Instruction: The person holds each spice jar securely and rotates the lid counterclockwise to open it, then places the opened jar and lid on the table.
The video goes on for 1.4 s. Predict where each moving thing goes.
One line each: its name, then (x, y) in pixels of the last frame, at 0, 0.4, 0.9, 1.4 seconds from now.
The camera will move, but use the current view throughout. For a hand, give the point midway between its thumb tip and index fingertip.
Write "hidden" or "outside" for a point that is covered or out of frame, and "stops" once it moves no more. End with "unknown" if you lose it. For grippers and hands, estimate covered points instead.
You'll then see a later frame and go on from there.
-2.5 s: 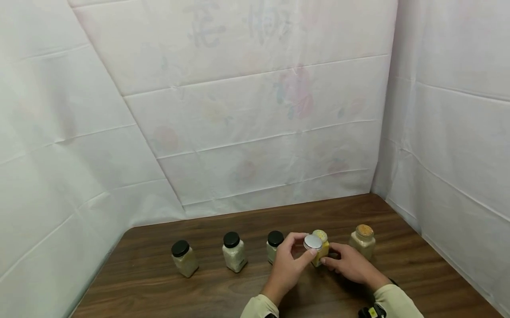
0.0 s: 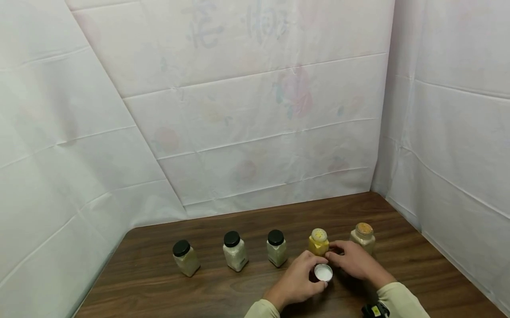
silver metal jar lid: (324, 272) (328, 279) (336, 284) (343, 287)
left hand: (322, 275) (326, 285) (330, 291) (334, 299)

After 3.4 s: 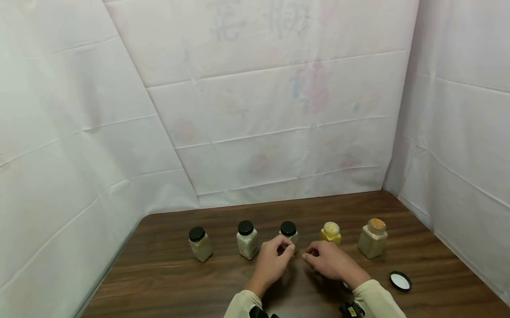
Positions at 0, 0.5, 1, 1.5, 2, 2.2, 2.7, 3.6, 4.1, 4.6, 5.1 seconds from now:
left hand: (288, 247) (279, 241) (276, 238) (274, 232) (276, 227) (278, 225) (281, 225) (284, 227) stops
right hand: (297, 258) (292, 247) (288, 246) stops

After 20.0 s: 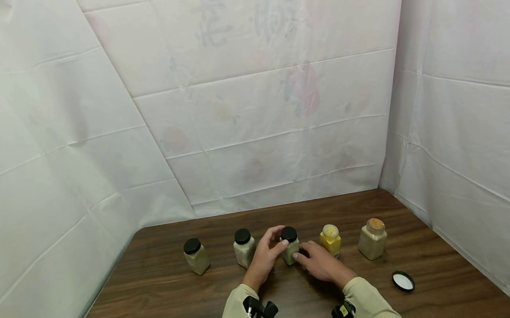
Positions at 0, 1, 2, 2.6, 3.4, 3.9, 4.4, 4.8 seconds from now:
black plastic jar lid: (288, 233) (288, 231) (280, 232) (273, 250) (294, 271) (299, 282) stops
left hand: (279, 234) (280, 233) (273, 233) (268, 251) (291, 272) (297, 281) stops

